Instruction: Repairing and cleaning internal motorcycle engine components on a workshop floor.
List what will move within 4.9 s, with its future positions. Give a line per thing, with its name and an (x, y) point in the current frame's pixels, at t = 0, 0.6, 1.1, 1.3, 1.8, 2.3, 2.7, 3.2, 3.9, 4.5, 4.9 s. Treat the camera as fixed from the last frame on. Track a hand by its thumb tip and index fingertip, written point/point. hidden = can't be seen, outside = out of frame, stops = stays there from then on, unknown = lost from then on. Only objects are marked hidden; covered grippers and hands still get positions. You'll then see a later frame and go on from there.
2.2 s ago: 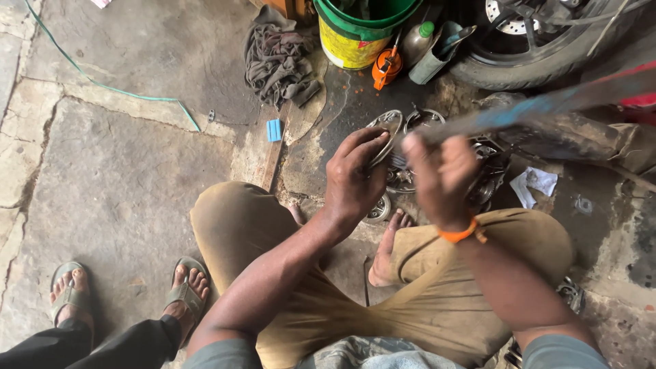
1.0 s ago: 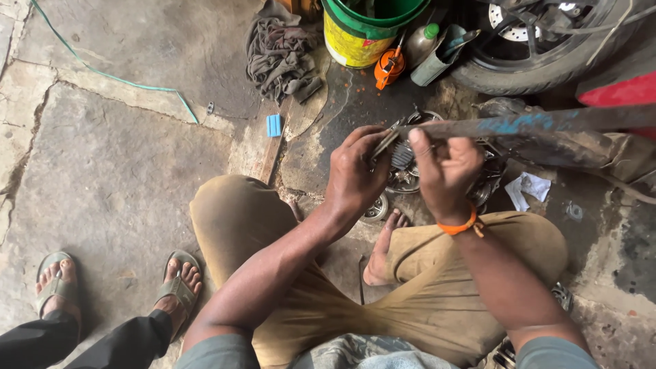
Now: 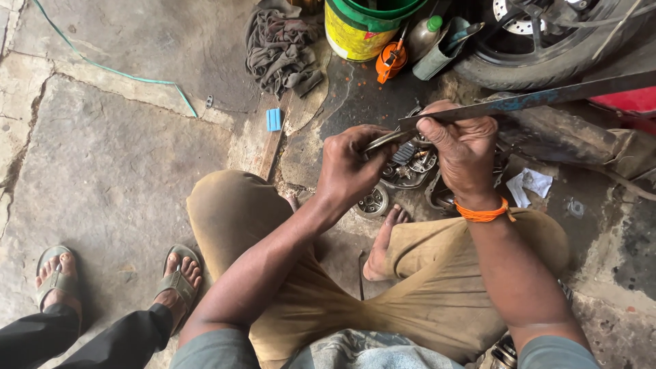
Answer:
long flat metal blade with blue paint: (533, 99) (526, 107) (543, 106) (549, 105) (533, 123) (511, 166) (448, 224) (516, 156) (514, 154) (434, 183) (450, 208)
round metal cover plate: (385, 141) (389, 146) (386, 143) (389, 145) (388, 151) (383, 149) (374, 149) (378, 144) (380, 152) (370, 156) (368, 147)
left hand: (390, 146)/(391, 134) (397, 155)/(391, 146) (387, 149)/(389, 140) (389, 151)/(390, 141) (391, 155)/(393, 148) (394, 159)/(386, 158) (390, 156)/(386, 154) (383, 151)/(380, 141) (383, 157)/(382, 152) (387, 161)/(376, 158) (385, 154)/(371, 116)
right hand: (420, 126)/(424, 119) (409, 133)/(412, 129) (431, 131)/(435, 119) (427, 133)/(431, 121) (415, 144)/(419, 133) (392, 150)/(399, 142) (390, 152)/(390, 142) (407, 139)/(412, 131) (395, 148)/(399, 141) (375, 159)/(381, 153) (385, 150)/(383, 144)

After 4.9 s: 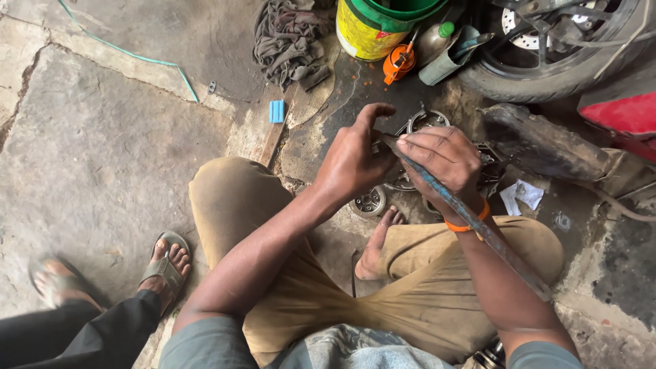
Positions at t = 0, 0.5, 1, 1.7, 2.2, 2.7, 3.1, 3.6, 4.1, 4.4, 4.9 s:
long flat metal blade with blue paint: (461, 212) (499, 198) (530, 147) (460, 139) (369, 167) (422, 127) (466, 93) (493, 105) (515, 114) (514, 118) (508, 119)
round metal cover plate: (381, 146) (387, 140) (385, 130) (352, 99) (343, 93) (337, 85) (322, 74) (332, 74) (375, 109) (388, 137) (370, 141)
thin black rubber O-ring: hidden hidden hidden (377, 157) (386, 143) (392, 132) (377, 131) (355, 129) stops
left hand: (399, 154)/(388, 115) (391, 148)/(388, 99) (379, 121)/(378, 85) (319, 86)/(340, 79) (314, 102)/(336, 92) (325, 97)/(347, 119) (292, 70)/(313, 64) (324, 74)/(312, 72) (376, 114)/(372, 102) (390, 143)/(387, 126) (380, 147)/(373, 137)
right hand: (400, 150)/(399, 143) (424, 131)/(428, 127) (420, 138)/(428, 134) (373, 163)/(382, 158) (353, 171)/(355, 169) (427, 121)/(422, 122) (429, 123)/(442, 119) (400, 138)/(402, 124) (449, 126)/(458, 116) (447, 125)/(448, 117) (430, 128)/(439, 118)

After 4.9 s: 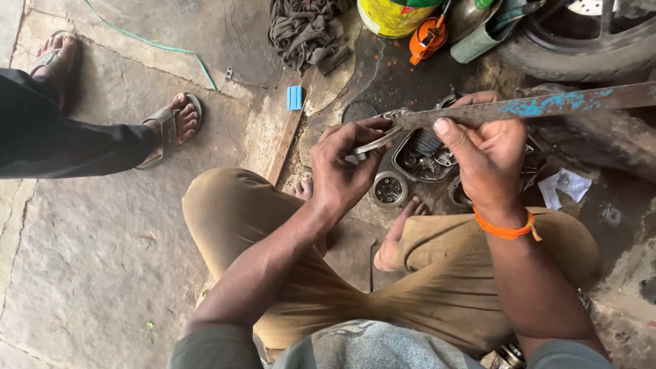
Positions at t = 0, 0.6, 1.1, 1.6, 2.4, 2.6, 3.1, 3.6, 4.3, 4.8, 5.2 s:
long flat metal blade with blue paint: (533, 107) (537, 105) (533, 108) (540, 98) (546, 112) (545, 107) (547, 117) (531, 114) (547, 102) (538, 114) (547, 105)
right hand: (442, 121)/(453, 109) (437, 126)/(448, 113) (430, 131)/(431, 122) (440, 131)/(456, 113) (434, 130)/(446, 121) (430, 132)/(444, 122) (424, 145)/(442, 129) (424, 139)/(436, 126) (429, 129)/(434, 119) (429, 130)/(432, 122) (431, 132)/(437, 124)

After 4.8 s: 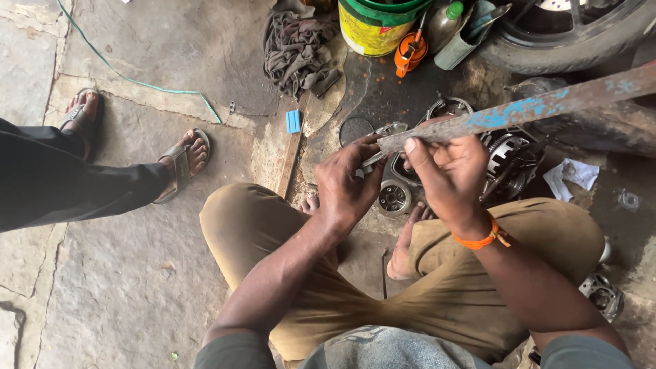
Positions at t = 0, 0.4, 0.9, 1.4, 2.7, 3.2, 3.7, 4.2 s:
long flat metal blade with blue paint: (523, 111) (531, 101) (526, 141) (526, 139) (513, 89) (511, 81) (535, 118) (534, 131)
round metal cover plate: (381, 147) (376, 145) (365, 141) (362, 140) (358, 134) (356, 132) (362, 134) (375, 139)
right hand: (418, 137)/(421, 129) (421, 139)/(426, 131) (410, 153)/(416, 145) (412, 153)/(412, 153) (419, 148)/(428, 146) (418, 142)/(424, 137) (424, 144)/(431, 135) (428, 143)/(436, 134)

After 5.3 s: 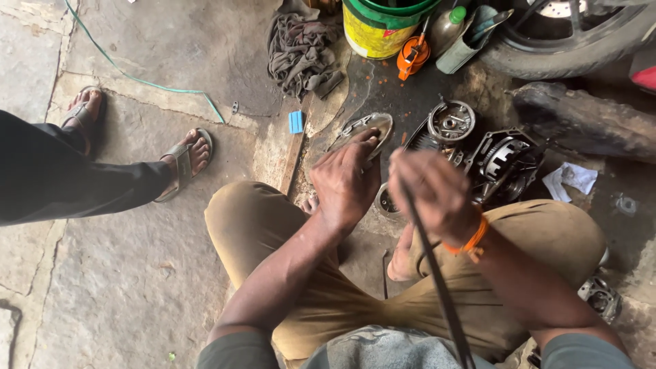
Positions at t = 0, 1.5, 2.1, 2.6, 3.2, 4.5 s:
long flat metal blade with blue paint: (436, 272) (427, 248) (413, 188) (448, 225) (396, 242) (501, 82)
round metal cover plate: (360, 141) (359, 137) (359, 136) (361, 136) (360, 136) (373, 139)
right hand: (394, 165)/(399, 158) (386, 170)/(391, 157) (390, 161)/(395, 159) (391, 162)/(396, 145) (396, 163)/(393, 145) (405, 138)/(403, 140)

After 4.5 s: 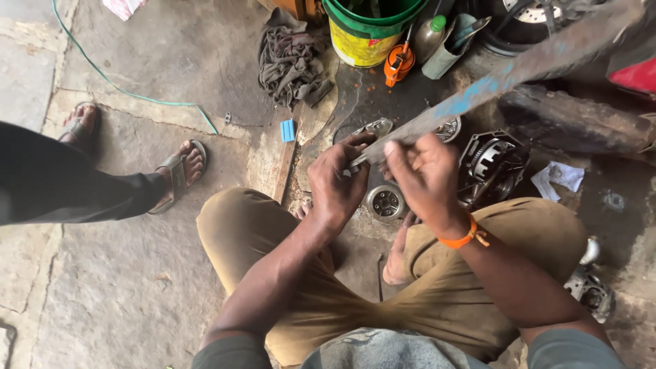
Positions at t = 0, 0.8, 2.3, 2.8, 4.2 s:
long flat metal blade with blue paint: (487, 87) (502, 101) (525, 105) (524, 100) (531, 95)
right hand: (396, 142)/(394, 144) (403, 140)/(404, 143) (408, 144)/(405, 142) (406, 147)/(409, 150) (413, 144)/(414, 143)

